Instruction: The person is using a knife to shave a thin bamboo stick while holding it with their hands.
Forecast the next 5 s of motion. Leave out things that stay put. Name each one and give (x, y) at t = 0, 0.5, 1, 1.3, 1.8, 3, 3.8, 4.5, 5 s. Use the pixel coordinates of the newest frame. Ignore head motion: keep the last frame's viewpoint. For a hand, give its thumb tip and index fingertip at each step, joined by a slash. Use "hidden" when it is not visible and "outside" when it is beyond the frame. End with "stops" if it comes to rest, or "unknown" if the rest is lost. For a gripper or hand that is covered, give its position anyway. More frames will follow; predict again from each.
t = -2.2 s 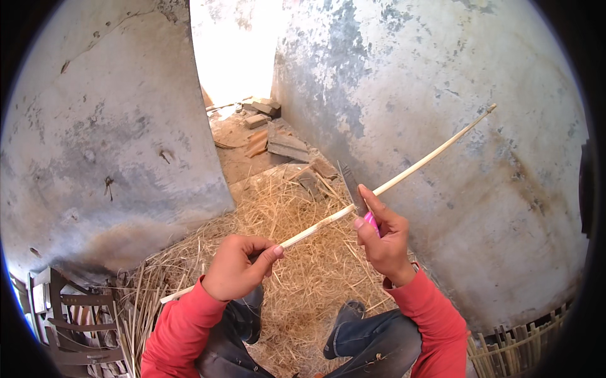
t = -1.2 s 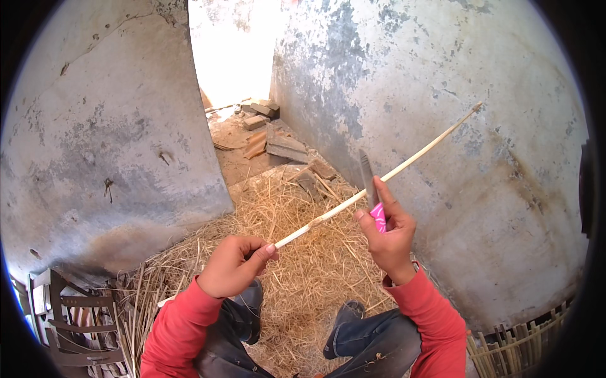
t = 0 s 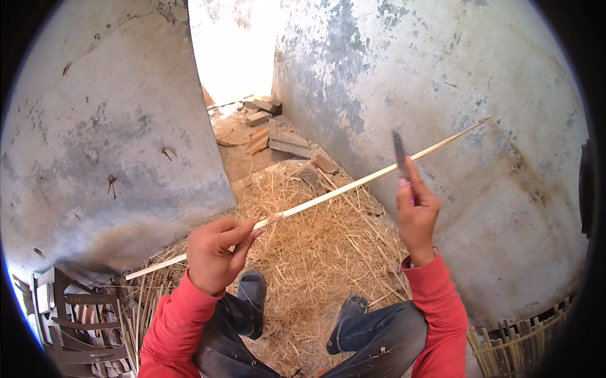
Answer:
thin bamboo stick: (312, 202) (319, 205) (315, 206) (319, 204) (323, 209) (301, 233) (292, 238) (298, 229) (288, 234)
knife with pink handle: (404, 170) (329, 194) (432, 167) (441, 171) (452, 176) (324, 215) (384, 177) (315, 209) (409, 166)
left hand: (252, 234)/(253, 223) (277, 236)/(276, 226) (252, 239)/(253, 228) (249, 238)/(245, 225) (240, 230)/(232, 227) (292, 242)/(286, 244) (279, 247)/(277, 255) (283, 240)/(286, 248) (270, 251)/(263, 249)
right hand: (401, 183)/(408, 157) (330, 218)/(327, 185) (424, 174)/(433, 154) (429, 173)/(441, 157) (436, 173)/(456, 160) (321, 233)/(323, 200) (381, 189)/(387, 165) (316, 228)/(311, 198) (408, 178)/(415, 155)

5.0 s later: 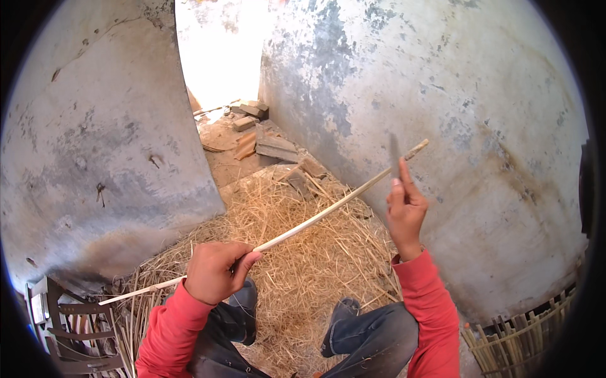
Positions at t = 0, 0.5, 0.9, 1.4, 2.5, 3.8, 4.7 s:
thin bamboo stick: (276, 240) (279, 234) (281, 231) (285, 239) (290, 227) (289, 225) (292, 230)
knife with pink handle: (396, 170) (357, 184) (345, 188) (369, 177) (373, 180) (435, 167) (334, 199)
left hand: (260, 258)/(252, 255) (262, 251)/(257, 251) (261, 250)/(256, 254) (267, 253)/(264, 256) (244, 251)/(242, 249) (236, 253)/(237, 244) (256, 252)/(255, 245)
right hand: (396, 182)/(402, 159) (358, 201)/(361, 174) (348, 209)/(349, 180) (368, 194)/(371, 166) (378, 199)/(381, 172) (430, 177)/(437, 159) (336, 219)/(337, 189)

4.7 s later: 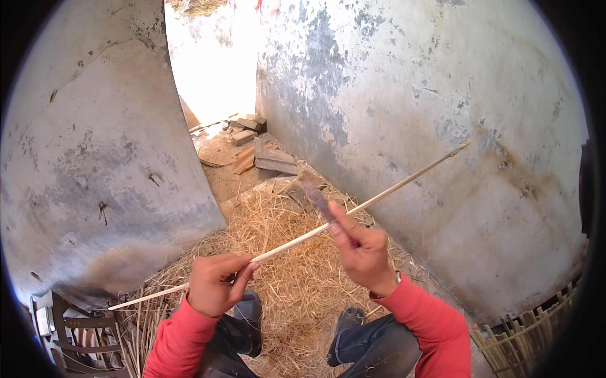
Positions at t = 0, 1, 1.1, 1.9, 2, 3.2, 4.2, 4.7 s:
thin bamboo stick: (289, 245) (290, 248) (302, 249) (282, 245) (280, 238) (269, 229) (276, 243) (275, 240)
knife with pink handle: (328, 214) (292, 241) (272, 252) (424, 174) (428, 173) (425, 177) (436, 172) (440, 167)
left hand: (254, 268)/(252, 261) (262, 267)/(260, 260) (268, 269)/(266, 262) (229, 269)/(227, 264) (224, 264)/(221, 258) (200, 255)/(200, 251) (222, 260)/(223, 255) (223, 260)/(224, 253)
right hand: (331, 232)/(330, 203) (308, 256)/(299, 228) (293, 266)/(280, 242) (423, 184)/(429, 165) (425, 184)/(431, 164) (422, 187)/(425, 166) (429, 180)/(435, 162) (431, 176)/(437, 158)

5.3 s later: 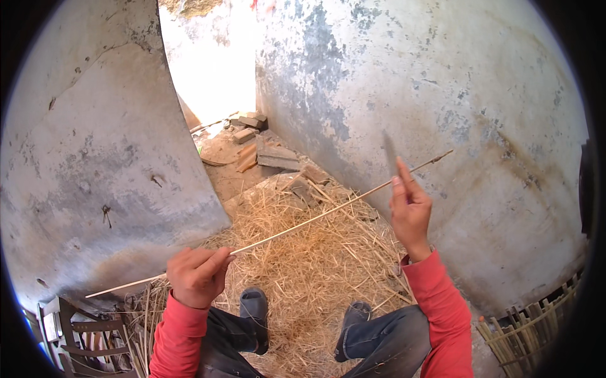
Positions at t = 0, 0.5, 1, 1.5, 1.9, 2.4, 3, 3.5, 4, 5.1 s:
thin bamboo stick: (275, 236) (282, 239) (275, 248) (273, 247) (271, 250) (269, 250) (264, 243) (268, 250) (270, 241) (271, 249)
knife with pink handle: (395, 170) (420, 172) (406, 173) (394, 172) (388, 179) (342, 202) (357, 190) (397, 171) (372, 182) (312, 219)
left hand: (230, 257)/(228, 251) (244, 260)/(242, 250) (249, 266)/(252, 257) (251, 264)/(252, 256) (252, 263)/(252, 256) (250, 263)/(254, 255) (243, 259)/(245, 253) (246, 264)/(247, 258) (246, 263)/(245, 256) (258, 263)/(256, 254)
right hand: (389, 184)/(391, 161) (407, 180)/(421, 158) (401, 187)/(407, 164) (387, 185)/(394, 161) (384, 193)/(388, 169) (350, 214)/(350, 188) (357, 209)/(359, 183) (392, 184)/(399, 160) (374, 197)/(376, 172) (331, 228)/(327, 202)

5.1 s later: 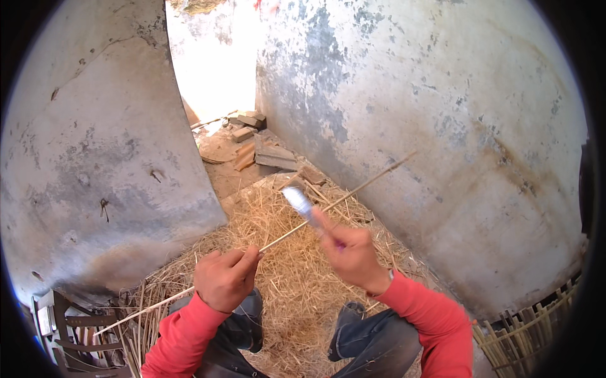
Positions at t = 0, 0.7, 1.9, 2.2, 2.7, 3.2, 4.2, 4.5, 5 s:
thin bamboo stick: (271, 245) (275, 239) (274, 237) (276, 237) (276, 237) (279, 241) (286, 248) (291, 242) (291, 241)
knife with pink handle: (312, 216) (311, 208) (353, 191) (353, 192) (353, 193) (352, 193) (373, 186) (400, 178) (404, 181)
right hand: (331, 226)/(327, 200) (319, 227)/(316, 199) (354, 204)/(357, 180) (354, 206)/(356, 181) (354, 206)/(356, 182) (354, 206)/(356, 182) (360, 200)/(376, 170) (385, 189)/(403, 164) (390, 191)/(408, 167)

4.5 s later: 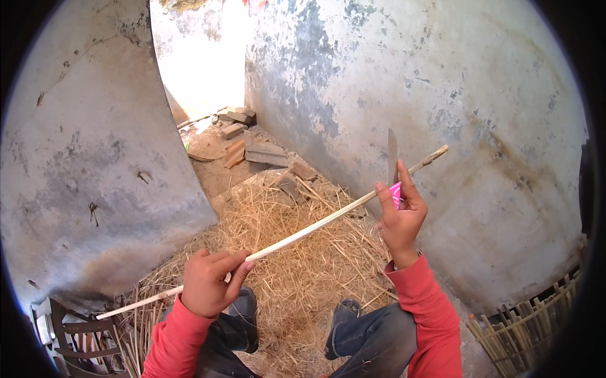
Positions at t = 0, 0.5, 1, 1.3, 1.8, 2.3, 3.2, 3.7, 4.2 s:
thin bamboo stick: (279, 245) (279, 244) (280, 244) (280, 244) (270, 238) (265, 240) (272, 239) (275, 239) (275, 234)
knife with pink handle: (393, 176) (398, 179) (397, 179) (396, 179) (390, 176) (363, 206) (368, 195) (401, 176) (391, 179)
right hand: (378, 187)/(396, 161) (383, 189)/(401, 164) (383, 189)/(400, 164) (381, 189)/(399, 164) (376, 188)/(392, 163) (362, 226)/(368, 192) (368, 211)/(371, 181) (399, 189)/(404, 164) (389, 193)/(394, 167)

